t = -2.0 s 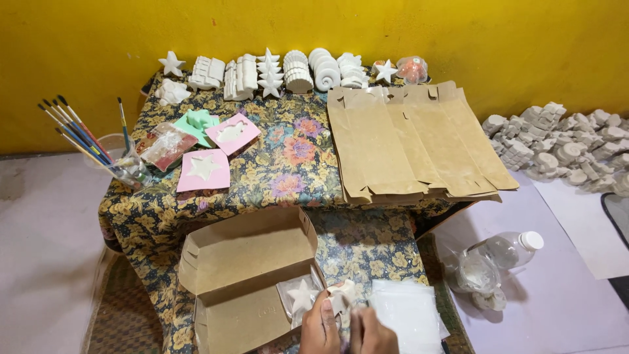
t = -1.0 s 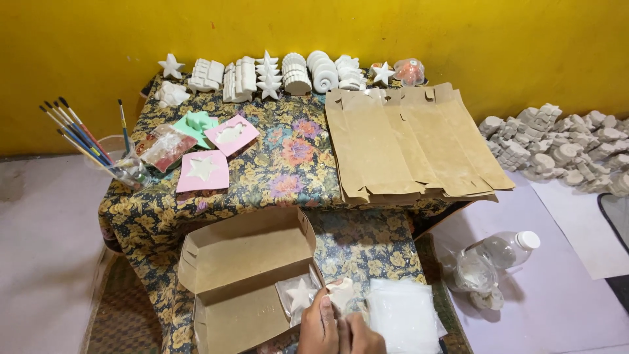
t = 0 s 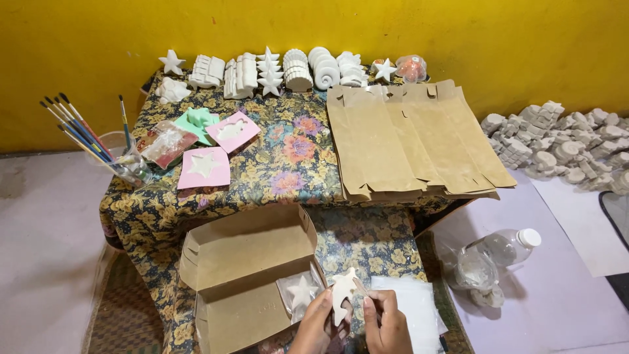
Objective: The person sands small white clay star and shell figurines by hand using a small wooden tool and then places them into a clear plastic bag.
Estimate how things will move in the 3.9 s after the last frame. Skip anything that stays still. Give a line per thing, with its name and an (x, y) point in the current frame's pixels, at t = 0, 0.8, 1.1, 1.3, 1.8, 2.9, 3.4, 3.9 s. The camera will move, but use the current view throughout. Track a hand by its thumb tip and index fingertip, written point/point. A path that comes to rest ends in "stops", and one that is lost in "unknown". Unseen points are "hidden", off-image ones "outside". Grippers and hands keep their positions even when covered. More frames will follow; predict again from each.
small flat sanding stick: (362, 289) (350, 294) (345, 298) (364, 281) (366, 279) (372, 279) (351, 294) (359, 291)
left hand: (330, 292)/(347, 287) (325, 293)/(345, 284) (326, 293)/(342, 283) (324, 288)/(342, 281) (340, 300)/(340, 268) (336, 296)/(340, 284) (335, 298)/(338, 285) (332, 300)/(334, 286)
right hand: (367, 304)/(369, 301) (359, 310)/(355, 312) (357, 320)/(346, 308) (368, 296)/(366, 298) (353, 292)/(347, 280) (378, 289)/(373, 278) (354, 311)/(358, 306) (360, 298)/(362, 306)

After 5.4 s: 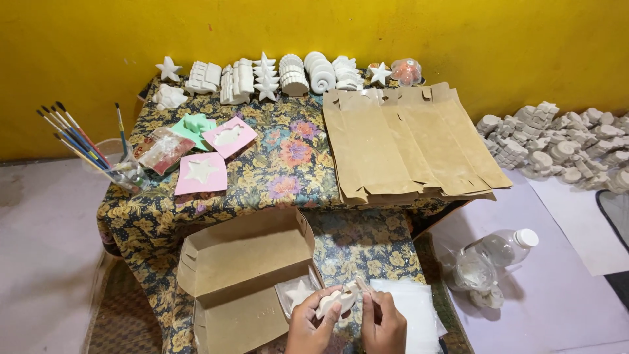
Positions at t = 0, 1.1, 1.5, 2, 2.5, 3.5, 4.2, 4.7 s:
white clay figurine: (337, 300) (340, 296) (341, 296) (340, 294) (340, 293) (343, 293) (346, 297) (351, 292)
small flat sanding stick: (366, 289) (363, 292) (360, 290) (366, 280) (347, 306) (358, 292) (351, 309) (358, 302)
right hand: (365, 299)/(368, 304) (365, 302)/(366, 305) (359, 303)/(361, 304) (367, 290)/(370, 292) (353, 315)/(355, 319) (360, 307)/(361, 309) (352, 319)/(358, 319) (360, 311)/(361, 314)

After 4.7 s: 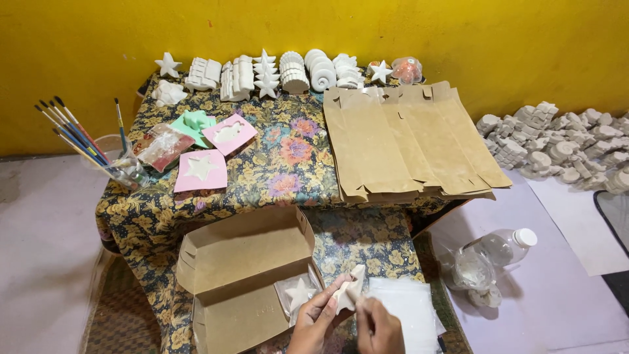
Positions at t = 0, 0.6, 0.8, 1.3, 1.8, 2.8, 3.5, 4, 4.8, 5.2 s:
white clay figurine: (349, 290) (345, 288) (345, 288) (346, 290) (353, 293) (343, 299) (329, 284) (331, 297) (336, 300) (339, 302)
small flat sanding stick: (356, 300) (353, 302) (352, 302) (358, 286) (372, 308) (362, 296) (364, 293) (355, 304) (353, 312) (354, 305)
left hand: (335, 300)/(344, 282) (337, 305)/(342, 281) (338, 306)/(340, 278) (337, 306)/(344, 283) (344, 310)/(344, 279) (324, 297)/(342, 293) (330, 297)/(329, 281) (332, 304)/(337, 298) (334, 305)/(344, 301) (333, 304)/(350, 299)
right hand: (358, 309)/(359, 311) (356, 312)/(358, 317) (354, 315)/(358, 317) (362, 297)/(360, 302) (345, 322)/(371, 272) (365, 302)/(366, 305) (349, 311)/(344, 269) (359, 313)/(360, 309) (357, 315)/(357, 321) (363, 307)/(358, 305)

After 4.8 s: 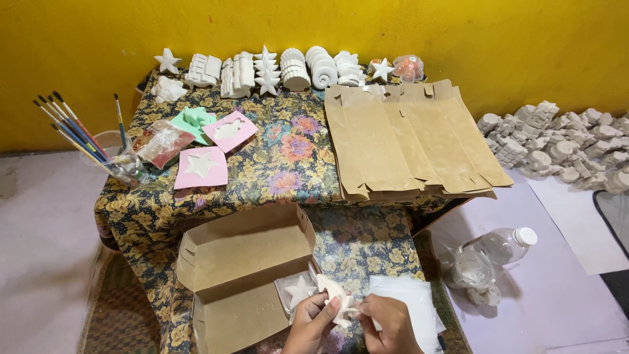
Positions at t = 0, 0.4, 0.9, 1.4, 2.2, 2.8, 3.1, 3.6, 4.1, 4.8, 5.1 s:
white clay figurine: (336, 298) (339, 300) (343, 302) (343, 303) (347, 312) (345, 314) (344, 312) (342, 305) (347, 319) (344, 312) (343, 311)
small flat sanding stick: (354, 310) (355, 303) (355, 315) (355, 317) (370, 303) (362, 316) (361, 321) (376, 305) (367, 314) (359, 304) (356, 304)
left hand: (335, 303)/(345, 299) (333, 302)/(350, 297) (338, 307)/(349, 306) (340, 306)/(349, 307) (346, 311)/(350, 303) (343, 312)/(346, 304) (342, 309)/(345, 300) (348, 316)/(352, 310) (344, 317)/(347, 329) (336, 299)/(343, 322) (335, 298)/(337, 322)
right hand: (358, 313)/(358, 320) (364, 306)/(359, 304) (362, 319)/(367, 324) (362, 322)/(371, 327) (375, 310)/(376, 302) (372, 324)/(369, 319) (370, 329)/(371, 325) (362, 313)/(372, 304) (355, 319)/(354, 316) (363, 311)/(364, 308) (360, 310)/(359, 304)

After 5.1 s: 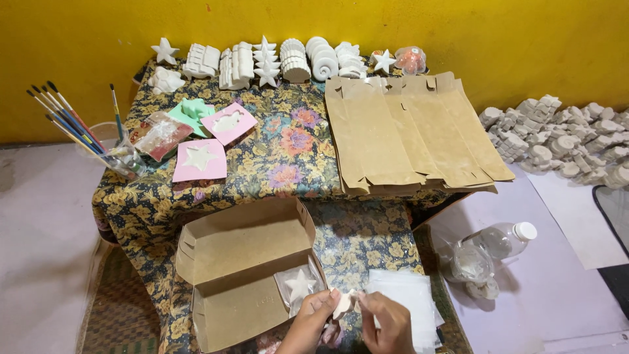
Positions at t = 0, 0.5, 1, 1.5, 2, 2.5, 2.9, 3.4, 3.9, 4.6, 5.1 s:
small flat sanding stick: (356, 297) (355, 303) (376, 302) (352, 302) (354, 304) (343, 316) (341, 312) (340, 323) (342, 327) (341, 321) (341, 311)
left hand: (335, 292)/(337, 315) (334, 294)/(331, 317) (344, 300)/(355, 302) (341, 297)/(346, 289) (340, 299)/(343, 292) (317, 286)/(330, 282) (325, 292)/(323, 289) (329, 291)/(340, 298) (333, 294)/(344, 300) (326, 287)/(338, 294) (328, 289)/(336, 295)
right hand: (360, 303)/(359, 297) (358, 307)/(356, 305) (354, 311)/(352, 283) (359, 309)/(357, 307) (356, 309)/(359, 312) (351, 327)/(353, 326) (347, 324)/(346, 317) (349, 329)/(351, 330) (348, 327)/(354, 332) (344, 326)/(350, 328) (347, 318)/(349, 315)

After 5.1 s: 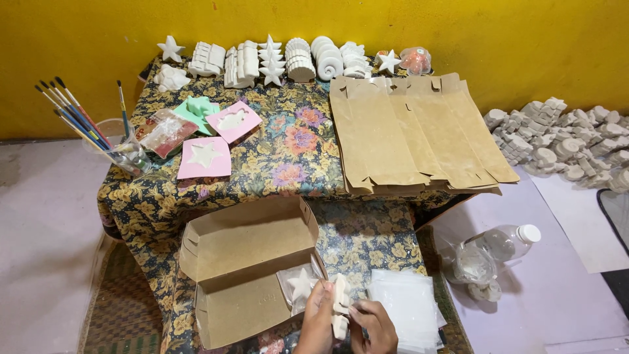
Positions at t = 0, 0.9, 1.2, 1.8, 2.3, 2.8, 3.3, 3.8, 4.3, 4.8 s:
white clay figurine: (340, 305) (335, 300) (335, 299) (332, 288) (330, 281) (338, 285) (337, 285) (339, 286) (348, 290) (347, 283)
small flat sanding stick: (343, 310) (339, 327) (338, 325) (357, 309) (351, 291) (362, 288) (347, 298) (365, 289) (360, 282) (369, 293)
left hand: (330, 287)/(338, 294) (321, 282)/(333, 286) (321, 282)/(333, 285) (329, 285)/(315, 260) (331, 289)/(331, 268) (335, 289)/(339, 273) (336, 292)/(336, 270) (338, 292)/(341, 272) stops
right hand: (348, 317)/(350, 314) (345, 331)/(347, 328) (343, 327)/(347, 330) (348, 310)/(349, 294) (344, 314)/(346, 286) (362, 301)/(366, 301) (347, 313)/(353, 304) (362, 298)/(364, 297) (364, 294)/(363, 286) (367, 300)/(369, 298)

